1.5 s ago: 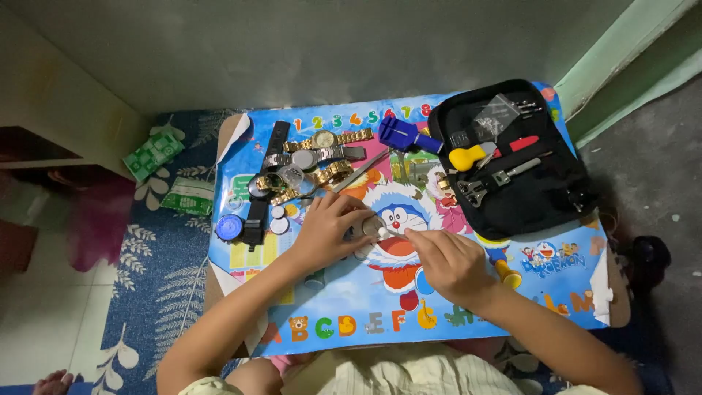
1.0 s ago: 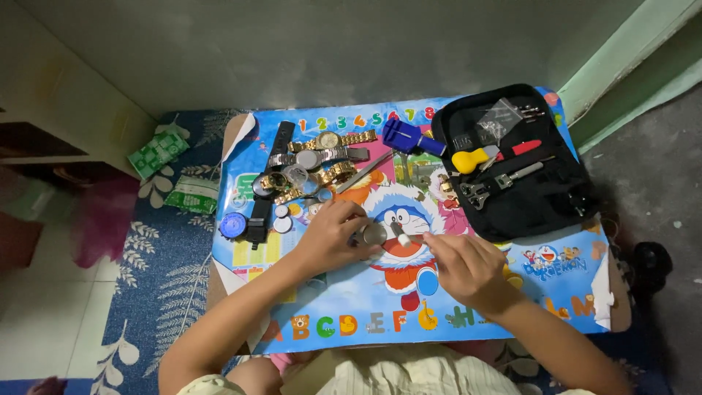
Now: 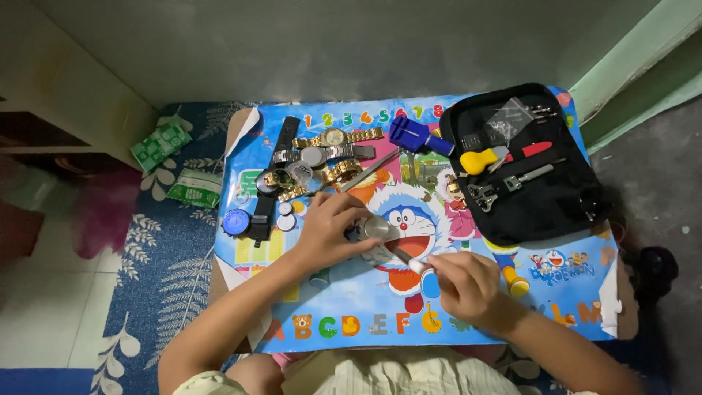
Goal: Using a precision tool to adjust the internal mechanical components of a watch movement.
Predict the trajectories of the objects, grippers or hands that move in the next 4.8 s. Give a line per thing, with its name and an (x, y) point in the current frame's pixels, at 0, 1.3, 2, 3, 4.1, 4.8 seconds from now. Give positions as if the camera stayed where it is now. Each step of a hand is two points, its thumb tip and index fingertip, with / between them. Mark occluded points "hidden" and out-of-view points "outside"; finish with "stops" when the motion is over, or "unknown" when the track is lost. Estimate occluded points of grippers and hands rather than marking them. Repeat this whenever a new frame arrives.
metal tweezers with white cotton tip: (444, 274) (417, 245) (412, 251) (414, 248) stops
right hand: (439, 263)/(427, 253) (412, 247)/(410, 238) stops

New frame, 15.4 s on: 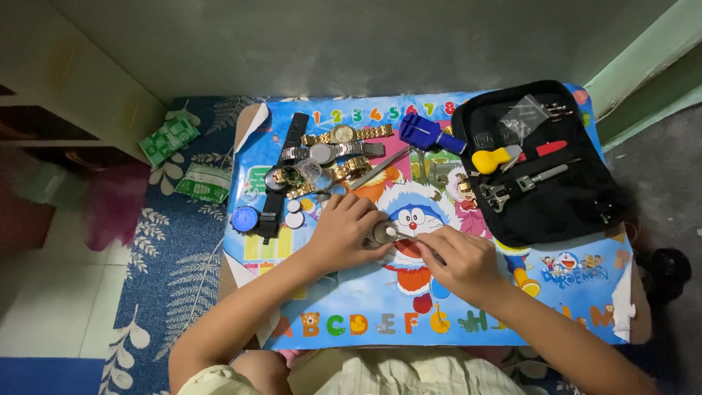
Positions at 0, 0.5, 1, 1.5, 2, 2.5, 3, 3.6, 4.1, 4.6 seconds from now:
metal tweezers with white cotton tip: (426, 242) (440, 234) (450, 227) (430, 266) (427, 266) (430, 271) stops
round silver watch case: (384, 232) (382, 232) (345, 194) (336, 189) stops
left hand: (392, 248)/(384, 221) (390, 245)/(376, 221) (351, 203)/(338, 186) (342, 196)/(327, 182) (280, 160)/(275, 169) (301, 221)/(290, 210) (395, 214)/(386, 203) (396, 215)/(391, 208) (402, 220)/(397, 208) (403, 220)/(401, 212)
right hand: (419, 242)/(419, 238) (427, 227)/(427, 221) (441, 221)/(441, 215) (422, 256)/(412, 257) (411, 268)/(407, 265) (445, 225)/(452, 222) (427, 196)/(433, 184) (419, 203)/(425, 196) (408, 213)/(401, 199) (405, 207)/(401, 199)

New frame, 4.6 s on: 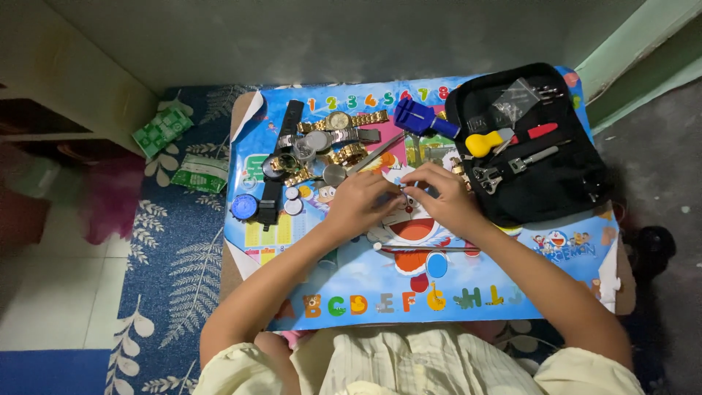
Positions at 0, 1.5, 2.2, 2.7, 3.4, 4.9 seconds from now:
tiny metal watch pin: (403, 189) (397, 193) (398, 195) (397, 193) (396, 191) (393, 170)
left hand: (401, 200)/(399, 193) (396, 192)/(402, 184) (400, 199)/(402, 192) (398, 196)/(401, 189) (394, 192)/(390, 177) (388, 175)/(392, 167)
right hand: (404, 187)/(399, 179) (399, 195)/(397, 196) (402, 193)/(398, 193) (400, 195)/(397, 189) (400, 193)/(398, 189) (429, 161)/(429, 160)

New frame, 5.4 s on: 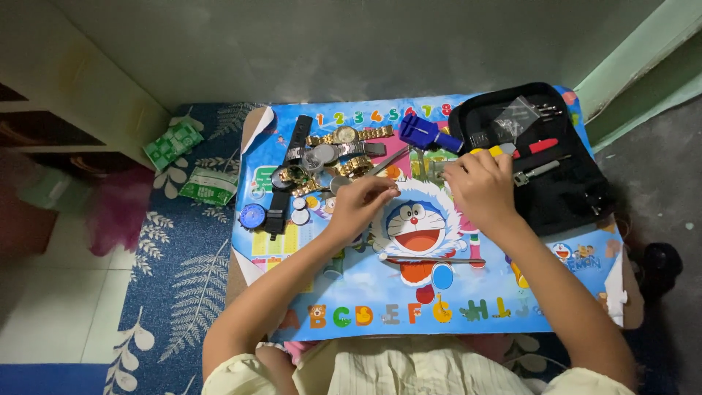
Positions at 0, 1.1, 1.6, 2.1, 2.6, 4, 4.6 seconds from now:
tiny metal watch pin: (399, 189) (402, 180) (396, 175) (409, 194) (408, 193) (409, 200) (408, 202)
left hand: (396, 190)/(397, 183) (386, 186)/(401, 180) (387, 179)/(395, 170) (403, 195)/(399, 190) (404, 195)/(403, 189) (404, 200)/(406, 193) (407, 205)/(408, 200)
right hand: (446, 169)/(447, 168) (441, 180)/(435, 183) (434, 180)/(431, 180) (417, 196)/(413, 193) (415, 199)/(408, 192) (413, 205)/(410, 201) (412, 204)/(411, 200)

